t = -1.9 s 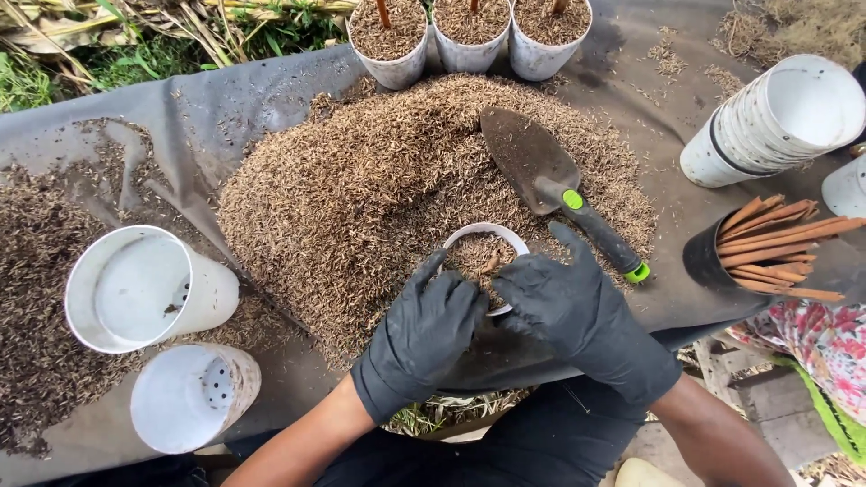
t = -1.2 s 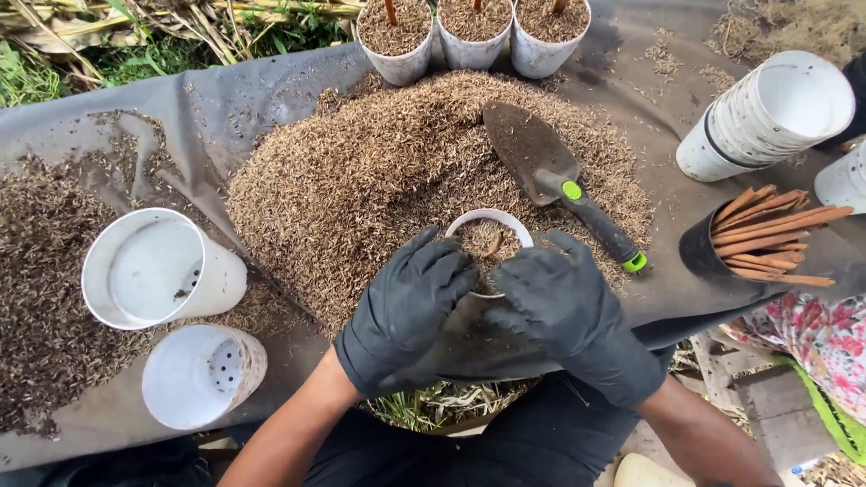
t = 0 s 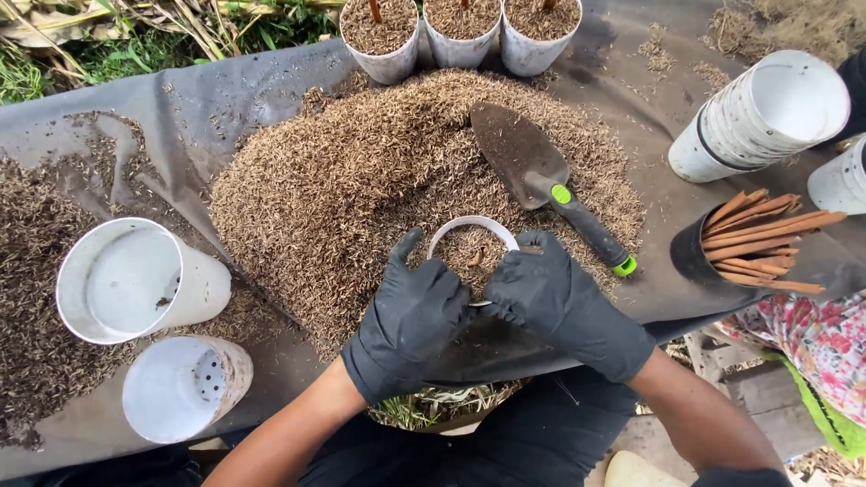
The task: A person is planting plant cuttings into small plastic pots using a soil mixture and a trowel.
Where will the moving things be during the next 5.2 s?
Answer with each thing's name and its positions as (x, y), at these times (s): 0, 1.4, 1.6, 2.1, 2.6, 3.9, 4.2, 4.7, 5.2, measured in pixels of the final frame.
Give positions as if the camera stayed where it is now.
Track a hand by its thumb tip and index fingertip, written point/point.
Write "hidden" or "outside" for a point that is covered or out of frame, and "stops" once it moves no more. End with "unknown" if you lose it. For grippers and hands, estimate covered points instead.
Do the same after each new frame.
left hand: (463, 302)/(461, 294) (464, 312)/(448, 298) (472, 310)/(451, 296) (453, 300)/(446, 298) (464, 312)/(460, 299) (468, 317)/(459, 315) (461, 332)/(454, 317) (472, 327)/(462, 289) (460, 324)/(460, 298)
right hand: (479, 294)/(495, 294) (483, 320)/(492, 292) (485, 314)/(480, 288) (490, 314)/(480, 302) (494, 317)/(489, 312) (490, 332)/(474, 298) (488, 334)/(472, 302) (494, 333)/(479, 281) (489, 325)/(470, 293)

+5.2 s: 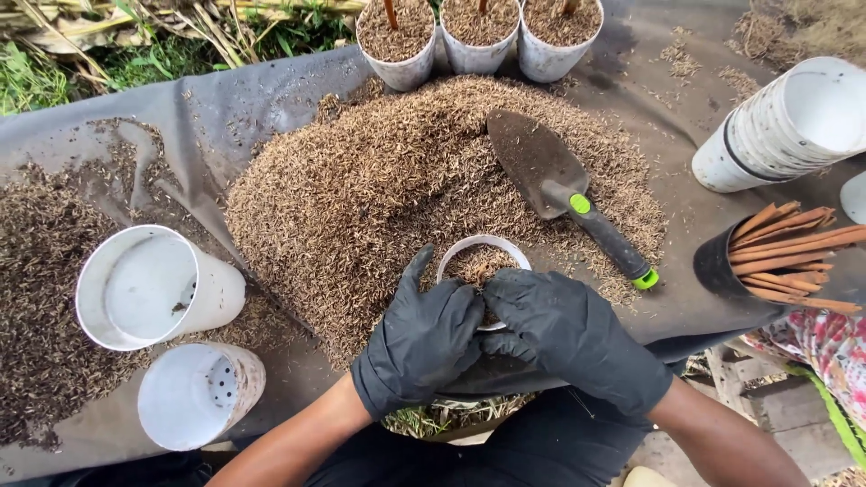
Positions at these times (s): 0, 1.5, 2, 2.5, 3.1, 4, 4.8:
garden trowel with black and green handle: (566, 191) (582, 179) (685, 304) (571, 229) (636, 253) (619, 266) (617, 250)
left hand: (475, 332)/(475, 306) (469, 313)/(472, 301) (465, 328)/(459, 298) (472, 336)/(459, 268) (500, 328)/(461, 235) (493, 325)/(468, 233) (513, 315)/(458, 220)
right hand: (504, 334)/(485, 300) (616, 229)/(617, 178) (748, 363)/(724, 306) (625, 265)/(606, 217) (712, 299)/(699, 244) (734, 311)/(677, 248) (733, 286)/(679, 225)

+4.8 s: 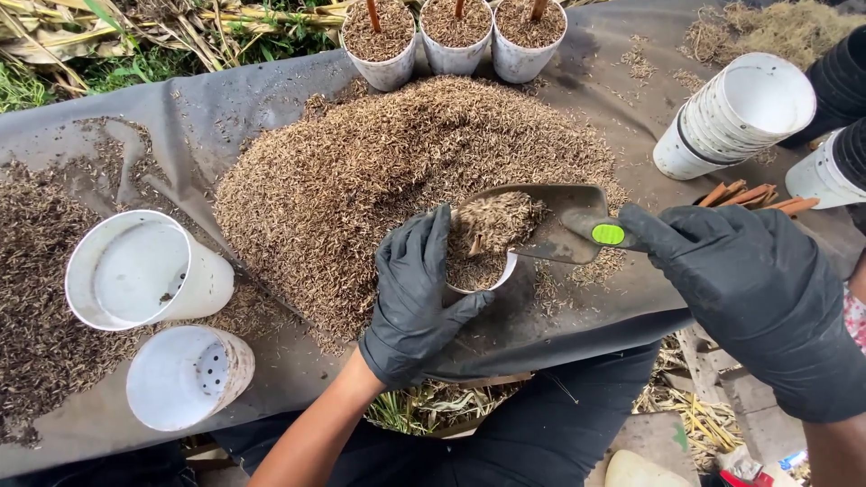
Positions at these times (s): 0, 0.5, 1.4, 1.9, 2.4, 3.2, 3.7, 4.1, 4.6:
garden trowel with black and green handle: (582, 227) (573, 220) (532, 215) (579, 224) (579, 250) (586, 238) (565, 217) (620, 279) (532, 213)
left hand: (493, 295)/(440, 206) (492, 290)/(439, 195) (489, 299)/(459, 203) (486, 293)/(440, 199) (481, 292)/(443, 195) (490, 293)/(436, 190) (501, 284)/(429, 192) (496, 276)/(424, 184) (498, 295)/(455, 194)
right hand: (682, 253)/(633, 201) (684, 238)/(616, 189) (555, 242)/(557, 234) (640, 261)/(626, 213) (661, 286)/(634, 239) (676, 272)/(637, 226) (660, 241)/(614, 202) (704, 333)/(654, 289) (581, 241)/(574, 211)

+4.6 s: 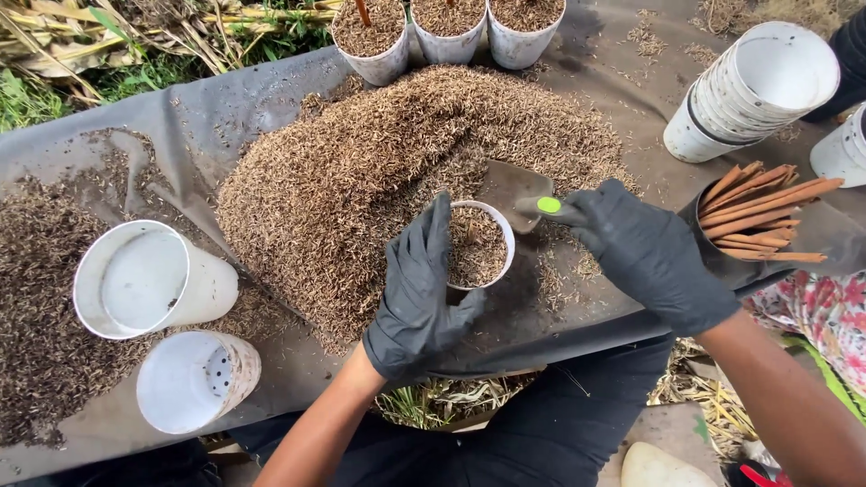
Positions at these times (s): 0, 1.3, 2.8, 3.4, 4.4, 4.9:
garden trowel with black and green handle: (532, 204) (636, 255) (594, 246) (600, 240) (570, 217) (578, 207)
left hand: (495, 291)/(446, 189) (490, 275)/(422, 187) (501, 287)/(437, 196) (489, 289)/(454, 192) (498, 284)/(439, 200) (505, 279)/(446, 179)
right hand: (583, 232)/(575, 201) (697, 317)/(687, 267) (671, 288)/(663, 248) (686, 285)/(673, 245) (668, 259)/(630, 218) (665, 248)/(647, 219)

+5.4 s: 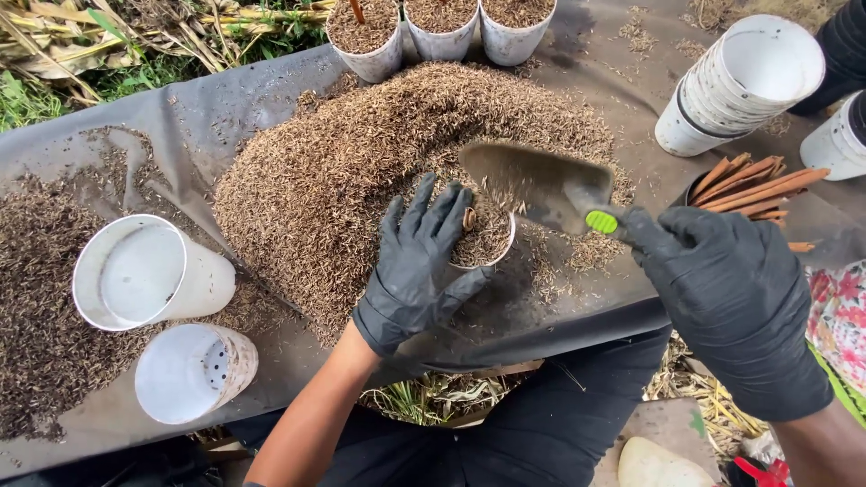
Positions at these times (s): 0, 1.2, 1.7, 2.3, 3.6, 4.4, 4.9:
garden trowel with black and green handle: (576, 203) (579, 182) (608, 230) (606, 223) (629, 220) (580, 178) (599, 216)
white plastic pot with soil mix and a cutting: (472, 230) (476, 228) (485, 229) (481, 225) (479, 222) (484, 218) (487, 220)
left hand: (490, 274)/(465, 190) (492, 267)/(449, 173) (499, 274)/(456, 165) (504, 261)/(454, 172) (496, 263)/(469, 181) (484, 263)/(457, 182) (491, 267)/(453, 165)
right hand: (653, 249)/(639, 218) (628, 225)/(627, 187) (673, 284)/(666, 244) (697, 280)/(667, 233) (695, 271)/(686, 223) (632, 220)/(627, 184) (687, 267)/(660, 227)

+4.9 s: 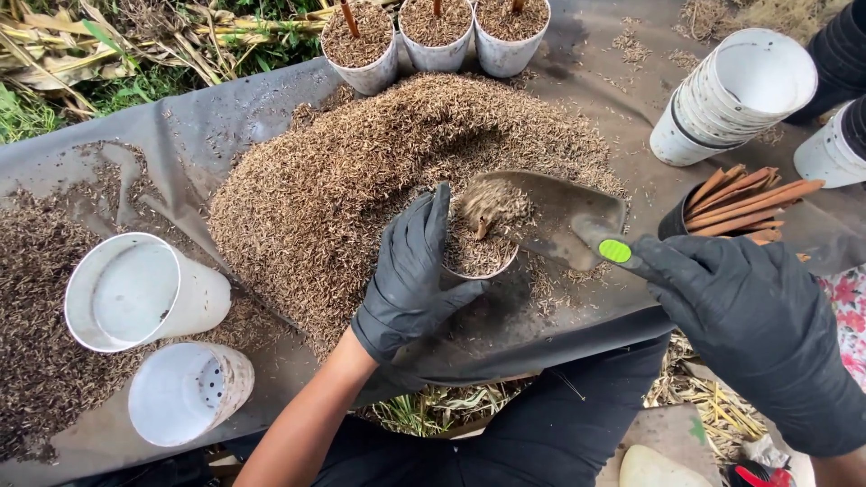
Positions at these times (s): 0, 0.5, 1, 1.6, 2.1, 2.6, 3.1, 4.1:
garden trowel with black and green handle: (587, 234) (588, 232) (587, 231) (634, 282) (529, 199) (593, 204) (597, 221) (531, 197)
left hand: (482, 286)/(441, 187) (489, 289)/(450, 189) (488, 291)/(462, 200) (470, 285)/(461, 196) (480, 289)/(462, 180) (497, 284)/(451, 182) (501, 273)/(441, 179) (477, 287)/(438, 193)
right hand: (675, 285)/(647, 246) (672, 283)/(654, 247) (664, 287)/(646, 242) (709, 354)/(666, 298) (555, 242)/(562, 213) (658, 253)/(651, 211) (682, 274)/(661, 224) (576, 230)/(567, 193)

